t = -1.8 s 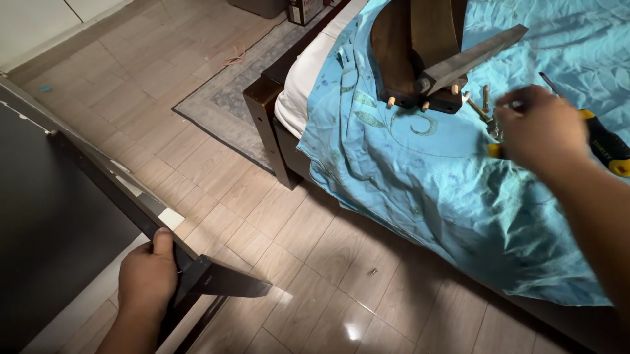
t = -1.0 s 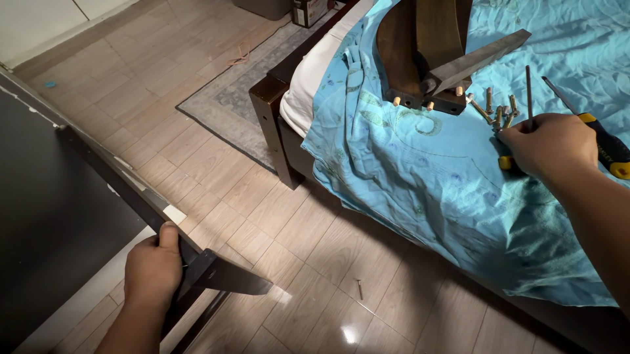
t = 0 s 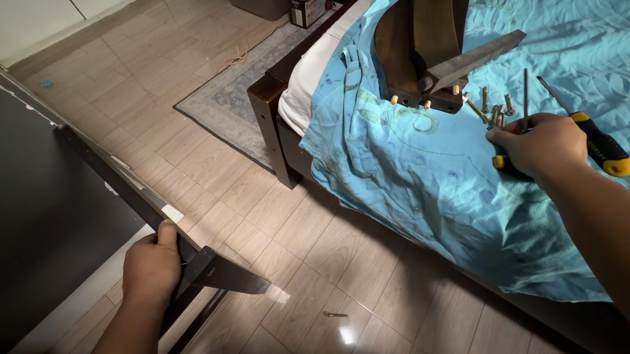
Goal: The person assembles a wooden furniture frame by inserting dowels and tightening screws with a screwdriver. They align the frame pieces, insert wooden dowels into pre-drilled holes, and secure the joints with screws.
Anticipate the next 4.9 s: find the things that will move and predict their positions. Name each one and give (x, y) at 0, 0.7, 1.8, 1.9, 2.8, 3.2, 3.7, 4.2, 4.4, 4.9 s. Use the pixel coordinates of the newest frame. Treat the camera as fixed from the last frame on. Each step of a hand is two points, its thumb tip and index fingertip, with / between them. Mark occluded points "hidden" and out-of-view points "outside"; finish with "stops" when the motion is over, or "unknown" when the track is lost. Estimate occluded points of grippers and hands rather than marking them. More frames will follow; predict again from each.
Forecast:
dark wooden furniture frame: (150, 216) (155, 210) (160, 214) (160, 214) (162, 215) (161, 222) (161, 218) stops
yellow and black T-handle hex key: (509, 162) (481, 202) (262, 306) (259, 305) (245, 304) stops
left hand: (169, 220)/(172, 246) (174, 213)/(178, 239) (175, 213)/(182, 241) (175, 214)/(183, 241) (178, 214)/(189, 242) (176, 221)/(190, 247) (175, 222)/(187, 236) stops
right hand: (491, 140)/(514, 142) (465, 161)/(458, 162) (237, 274)/(242, 281) (235, 273)/(241, 278) (229, 261)/(226, 275) (234, 258)/(225, 274) (233, 261)/(222, 285) (231, 260)/(222, 283) (235, 260)/(222, 280) (230, 262)/(223, 284)

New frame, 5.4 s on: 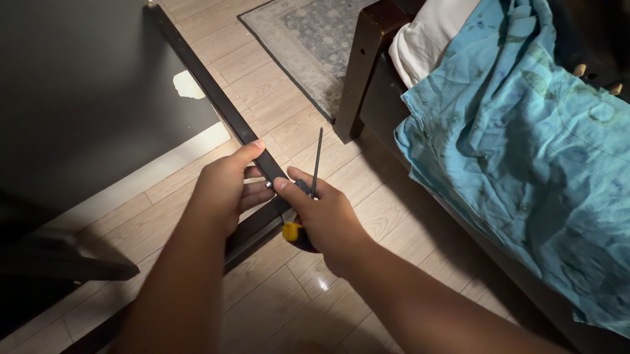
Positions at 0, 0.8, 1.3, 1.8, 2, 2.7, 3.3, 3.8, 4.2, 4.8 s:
left hand: (257, 145)/(263, 159) (259, 185)/(259, 161) (255, 181)/(258, 161) (257, 183)/(259, 159) (258, 181)/(260, 164) (259, 187)/(261, 186) (260, 186)/(259, 182) (282, 239)/(297, 250) (212, 122)/(219, 147) (249, 131)/(263, 148)
right hand: (278, 182)/(287, 177) (282, 181)/(280, 180) (278, 186)/(275, 168) (269, 182)/(278, 173) (272, 180)/(268, 167) (271, 180)/(274, 166) (269, 181)/(270, 169) (268, 184)/(271, 169) (274, 182)/(271, 166) (278, 186)/(296, 165)

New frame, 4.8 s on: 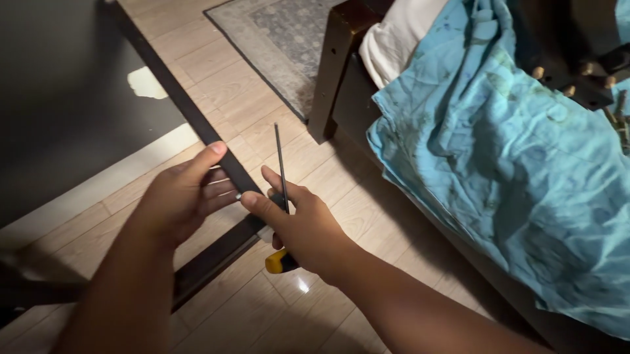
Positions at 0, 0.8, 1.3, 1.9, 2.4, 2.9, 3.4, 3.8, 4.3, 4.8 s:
yellow and black T-handle hex key: (282, 261) (307, 278) (322, 276) (303, 248) stops
left hand: (217, 145)/(233, 161) (219, 147)/(236, 164) (219, 148)/(238, 165) (220, 150)/(239, 160) (207, 163)/(226, 190) (233, 204)/(243, 211) (226, 199)/(236, 213) (234, 204)/(239, 216) (234, 200)/(237, 208) (222, 197)/(229, 206)
right hand: (250, 201)/(268, 178) (280, 226)/(283, 233) (289, 217)/(293, 218) (246, 192)/(257, 221) (248, 192)/(249, 216) (248, 193)/(251, 221) (249, 191)/(258, 223) (249, 193)/(254, 223) (251, 192)/(258, 222) (249, 193)/(260, 223)

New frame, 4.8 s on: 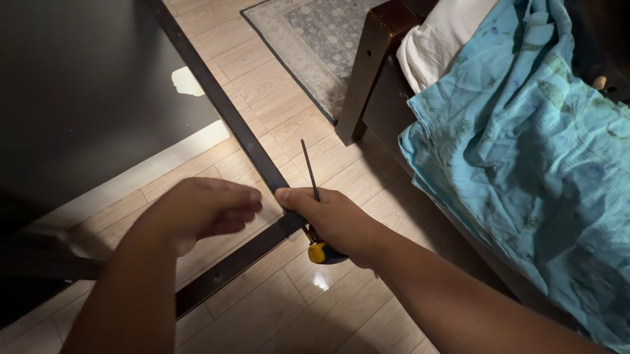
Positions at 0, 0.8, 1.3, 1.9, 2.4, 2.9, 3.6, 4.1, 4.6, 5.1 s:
yellow and black T-handle hex key: (326, 253) (324, 250) (329, 247) (364, 323) (325, 302) (325, 305) (336, 269) (329, 268) stops
long brass bolt: (308, 235) (308, 235) (308, 235) (308, 235) (305, 230) (301, 226) stops
left hand: (253, 191)/(258, 200) (269, 147)/(266, 169) (270, 153)/(266, 165) (266, 152)/(267, 167) (268, 154)/(267, 167) (266, 153)/(266, 167) (259, 155)/(260, 170) stops
right hand: (281, 191)/(288, 221) (278, 187)/(281, 215) (289, 182)/(286, 197) (324, 258)/(341, 241) (302, 233)/(314, 236) (329, 216)/(306, 240) (336, 282)/(335, 263) (330, 280)/(329, 263) (327, 278)/(331, 270) (333, 281)/(332, 263)

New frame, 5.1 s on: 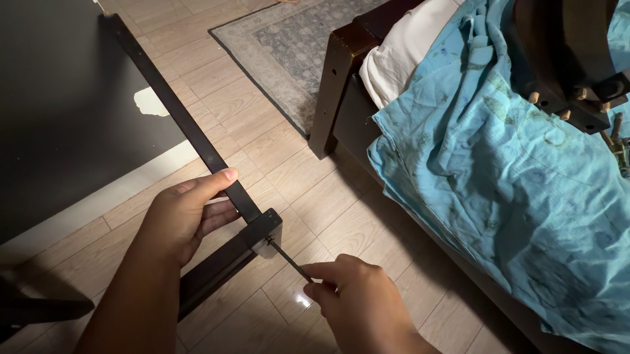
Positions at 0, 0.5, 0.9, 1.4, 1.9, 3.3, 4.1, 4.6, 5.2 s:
dark wooden furniture frame: (215, 161) (218, 159) (227, 148) (229, 147) (226, 151) (223, 157) stops
yellow and black T-handle hex key: (305, 275) (304, 275) (365, 348) (377, 336) outside (365, 336) (367, 325) (376, 329) (364, 334)
long brass bolt: (269, 240) (271, 237) (280, 223) (280, 222) (284, 223) (279, 230) stops
left hand: (228, 169)/(229, 184) (232, 169)/(227, 184) (244, 157)/(242, 167) (248, 157)/(244, 170) (247, 157)/(243, 172) (241, 162)/(237, 176) stops
right hand: (307, 289)/(306, 272) (308, 286)/(296, 283) (308, 264)/(302, 266) (315, 262)/(302, 259) (306, 255)/(298, 255) (311, 269)/(298, 274) (306, 265)/(301, 267) (306, 269)/(314, 262) (302, 264)/(298, 270)

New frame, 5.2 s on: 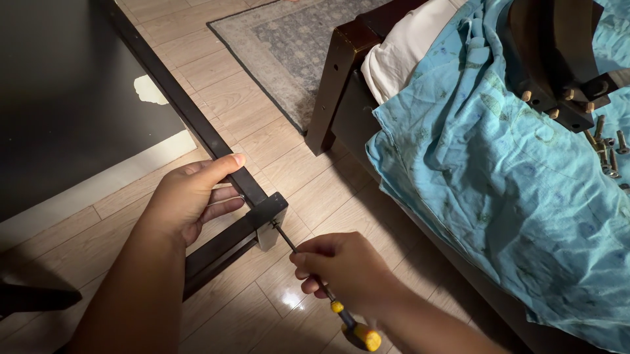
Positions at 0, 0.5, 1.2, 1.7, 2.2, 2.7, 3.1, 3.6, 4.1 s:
yellow and black T-handle hex key: (352, 326) (358, 328) (359, 324) (369, 333) (362, 348) (338, 297) (329, 279) (320, 284) (323, 283)
left hand: (237, 157)/(232, 169) (236, 156)/(230, 170) (240, 160)/(235, 173) (239, 161)/(230, 173) (239, 158)/(231, 171) (239, 161)/(231, 174) (244, 163)/(245, 175) (230, 186)/(237, 194) (253, 205)/(246, 207)
right hand: (294, 257)/(291, 263) (298, 255)/(287, 260) (292, 256)/(297, 251) (295, 258)/(296, 252) (294, 251)/(280, 226) (251, 200)/(280, 179) (240, 197)/(248, 214) (248, 195)/(241, 209) (252, 198)/(247, 213)

